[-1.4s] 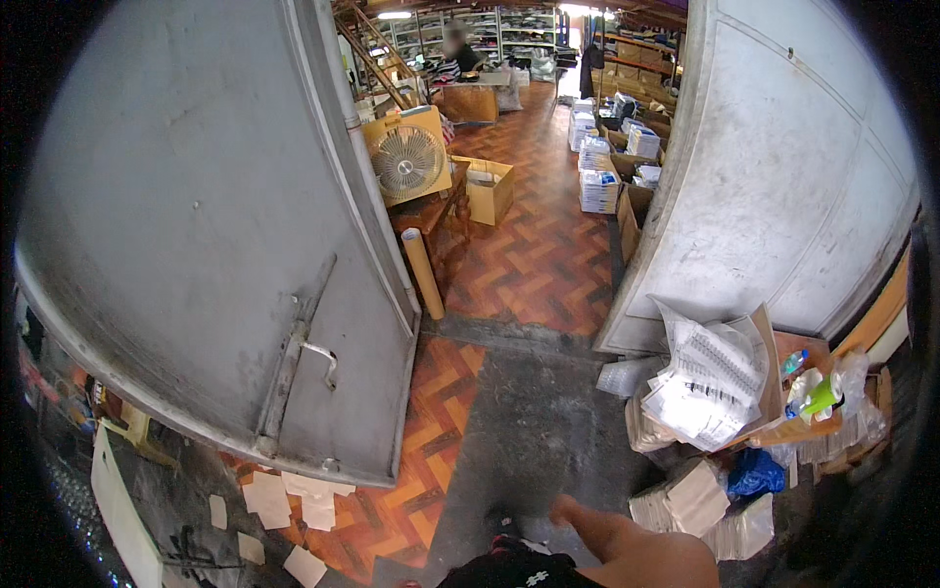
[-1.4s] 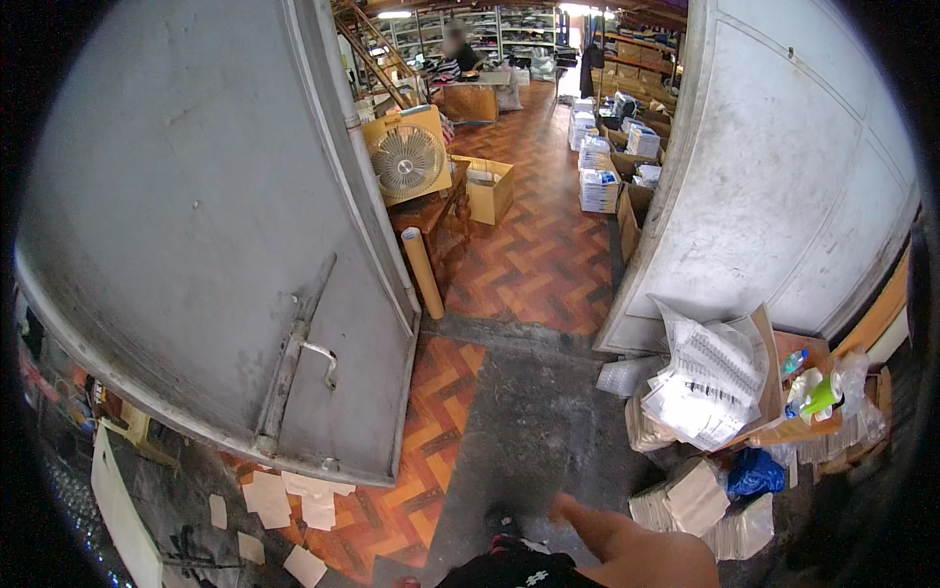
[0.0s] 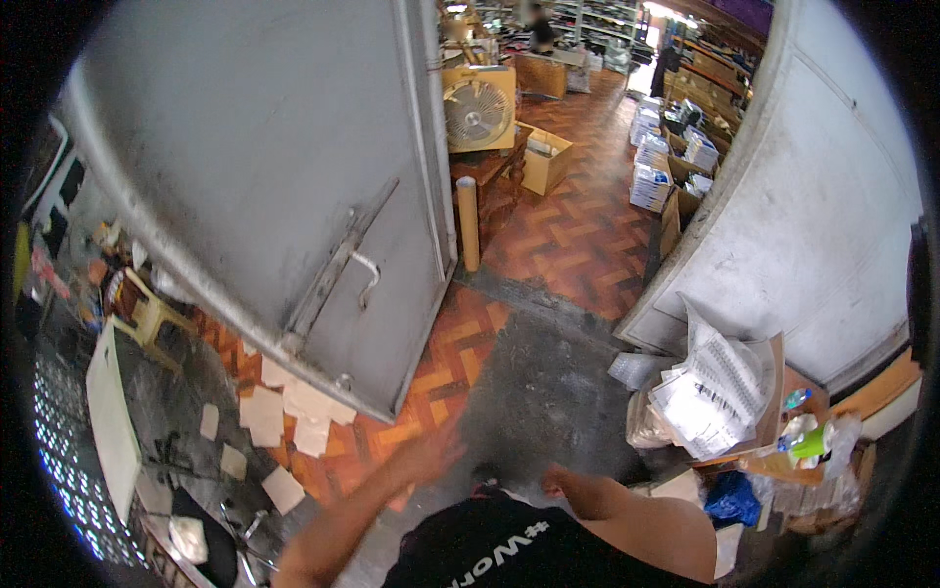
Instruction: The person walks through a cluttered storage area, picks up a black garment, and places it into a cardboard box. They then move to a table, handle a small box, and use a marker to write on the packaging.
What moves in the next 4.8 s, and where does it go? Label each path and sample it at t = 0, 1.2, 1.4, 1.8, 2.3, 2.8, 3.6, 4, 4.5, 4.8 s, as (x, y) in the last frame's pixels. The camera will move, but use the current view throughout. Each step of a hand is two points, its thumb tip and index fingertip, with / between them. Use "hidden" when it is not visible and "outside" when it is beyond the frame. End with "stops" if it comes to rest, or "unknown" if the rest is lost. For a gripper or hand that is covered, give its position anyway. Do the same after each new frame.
long open cardboard box: (164, 559) (164, 559) (164, 559) (164, 559) (164, 559) (164, 559) (161, 548) (116, 468) (113, 404) (112, 394)
stack of cut cardboard pieces: hidden hidden hidden (198, 584) (198, 584) (198, 584) (190, 576) (130, 508) (107, 426) (125, 431)
left hand: (458, 453)/(454, 415) (332, 538)/(331, 532) outside outside (233, 530)/(237, 533) (223, 545)/(228, 548) (171, 553)/(171, 557) (127, 466)/(127, 468) (114, 399)/(113, 398) (121, 439)/(118, 438)
right hand: (543, 486)/(545, 486) (472, 483)/(475, 479) (417, 489)/(422, 485) (285, 471)/(295, 468) (300, 409)/(297, 405) (241, 413)/(247, 413) (200, 392)/(206, 394) (203, 367)/(207, 368) (180, 360)/(183, 360) (154, 355)/(157, 355)

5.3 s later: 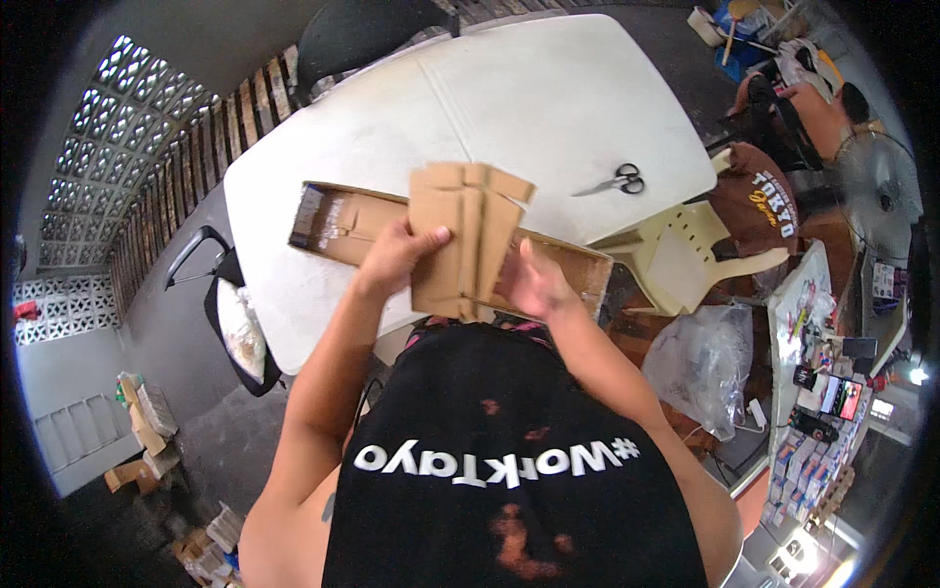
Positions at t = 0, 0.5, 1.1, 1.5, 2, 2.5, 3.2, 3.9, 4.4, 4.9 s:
stack of cut cardboard pieces: (464, 240) (470, 263) (537, 293) (558, 288) (510, 282) (515, 261) (555, 246) (556, 262) (527, 276) (537, 271)
left hand: (446, 229)/(448, 219) (425, 248)/(438, 243) (382, 226)/(336, 206) (362, 213)/(356, 203) (500, 238)/(508, 188) (492, 219)/(484, 187) (483, 227)/(505, 228) (508, 247)/(487, 203) (513, 281)/(495, 243) (511, 311)/(508, 267)
right hand: (510, 251)/(486, 233) (496, 267)/(492, 254) (547, 295)/(523, 261) (576, 289)/(550, 252) (564, 245)/(492, 233) (555, 245)/(523, 230) (637, 267)/(588, 210) (597, 259)/(558, 228) (568, 254)/(516, 236) (568, 249)/(516, 232)

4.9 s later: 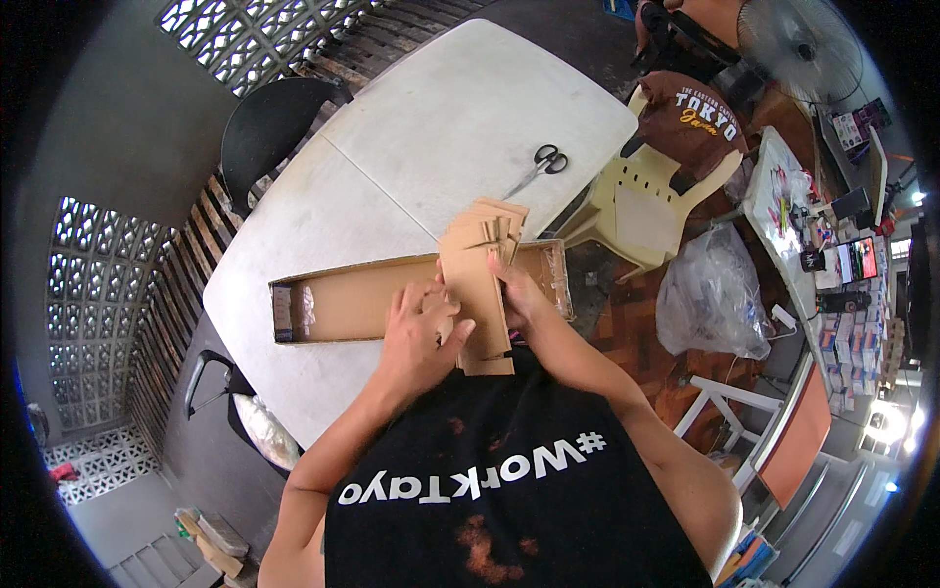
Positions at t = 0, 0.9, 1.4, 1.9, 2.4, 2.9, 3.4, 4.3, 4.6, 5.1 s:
long open cardboard box: (416, 291) (416, 291) (416, 291) (416, 291) (416, 291) (416, 291) (416, 291) (416, 291) (416, 291) (425, 313)
stack of cut cardboard pieces: (480, 284) (467, 296) (460, 300) (452, 305) (450, 308) (419, 263) (420, 280) (425, 309) (429, 305) (449, 178)
left hand: (466, 330)/(448, 292) (455, 225)/(437, 218) (460, 243)/(448, 234) (448, 248)/(436, 246) (442, 249)/(429, 249) (394, 251)/(399, 220) (350, 264)/(364, 231) (395, 335)/(397, 274) (396, 317)/(394, 266) (378, 365)/(375, 364)
right hand: (496, 253)/(449, 257) (478, 280)/(442, 293) (457, 331)/(434, 327) (441, 333)/(429, 323) (447, 326)/(431, 321) (441, 322)/(460, 235) (461, 328)/(452, 249) (472, 349)/(442, 275) (472, 348)/(444, 275) (473, 208)/(474, 154)

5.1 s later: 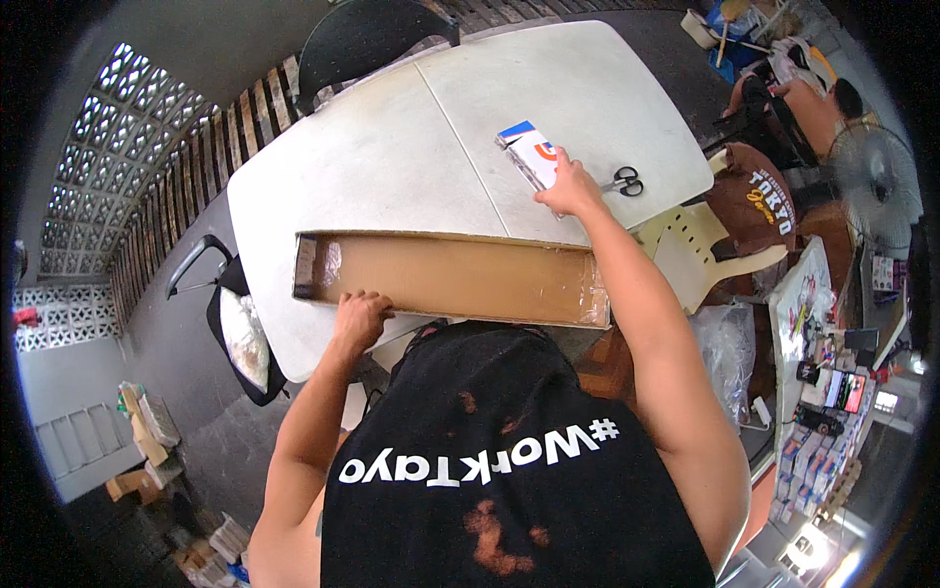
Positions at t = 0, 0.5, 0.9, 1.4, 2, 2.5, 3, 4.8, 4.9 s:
long open cardboard box: (452, 278) (447, 288) (434, 294) (436, 266) (372, 202) (438, 182) hidden hidden hidden
left hand: (390, 312)/(386, 310) (384, 339)/(388, 333) (371, 343)/(376, 334) (349, 332)/(355, 318) (347, 274)/(340, 260) (414, 220)/(403, 205) (579, 293)/(578, 289) (808, 190)/(798, 151) (805, 185)/(796, 147)
right hand: (542, 196)/(562, 146) (521, 179)/(557, 135) (638, 221)/(651, 223) (569, 376)/(567, 387) (539, 412)/(537, 418) (636, 413)/(629, 418) (624, 387)/(621, 386) (848, 325)/(855, 350) (848, 323)/(855, 348)

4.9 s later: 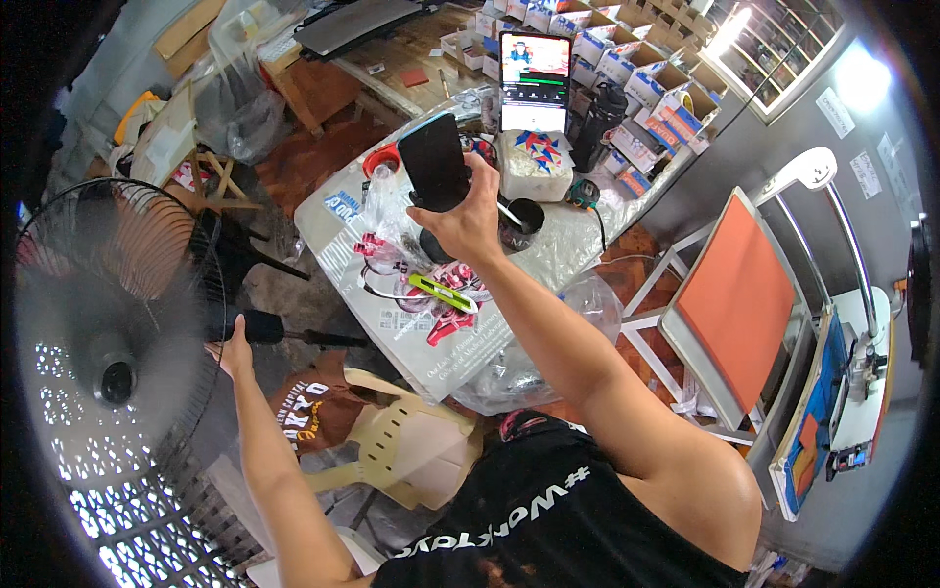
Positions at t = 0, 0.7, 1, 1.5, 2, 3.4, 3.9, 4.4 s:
left hand: (240, 314)/(203, 338) (268, 349)/(233, 352) (374, 459)/(351, 449) (462, 536)/(459, 530) (436, 526)/(434, 522) (455, 536)/(453, 531) (511, 528)/(510, 528) (543, 540)/(543, 536)
right hand: (418, 211)/(469, 156) (409, 205)/(468, 156) (424, 183)/(470, 159) (450, 213)/(456, 153) (454, 200)/(457, 152) (468, 187)/(474, 162) (459, 371)/(456, 370) (498, 437)/(493, 433)

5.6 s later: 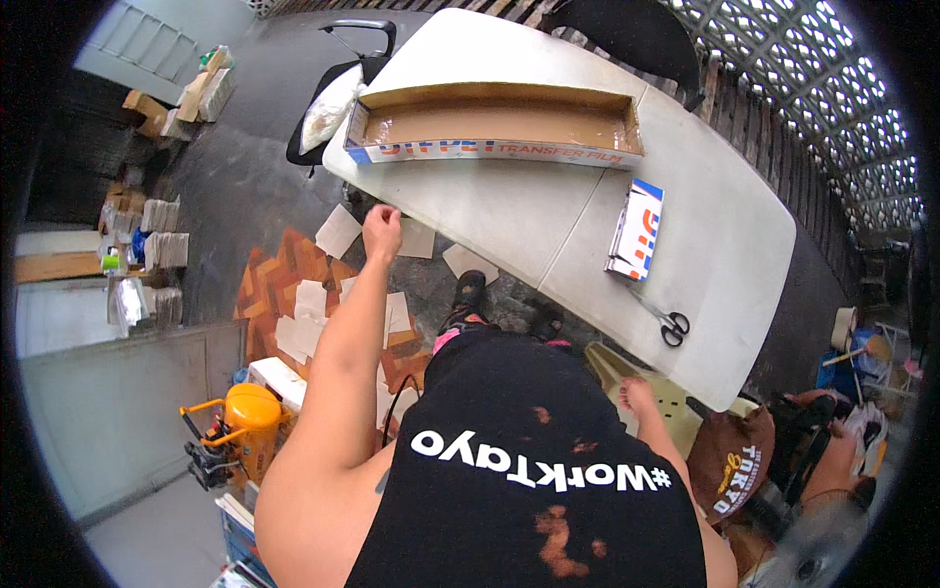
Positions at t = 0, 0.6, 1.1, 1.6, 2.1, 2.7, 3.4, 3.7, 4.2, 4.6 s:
black-handled scissors: (662, 319) (662, 319) (662, 319) (662, 319) (662, 319) (667, 325) (675, 342) (653, 363) (529, 428) (538, 434)
left hand: (402, 212)/(397, 213) (356, 215)/(352, 212) (369, 244)/(365, 245) (385, 269)/(383, 268) (391, 225)/(389, 227) (432, 162)/(433, 148) (440, 165)/(445, 157) (439, 168)/(447, 159) (451, 160)/(448, 148) (444, 162)/(446, 146)
right hand: (625, 379)/(622, 380) (555, 347)/(561, 345) (370, 220)/(338, 187) (278, 370)/(224, 356) (711, 273)/(711, 262) (667, 352)/(674, 352) (658, 351)/(674, 355) (629, 373)/(651, 369) (507, 435)/(513, 432) (518, 438)/(526, 433)

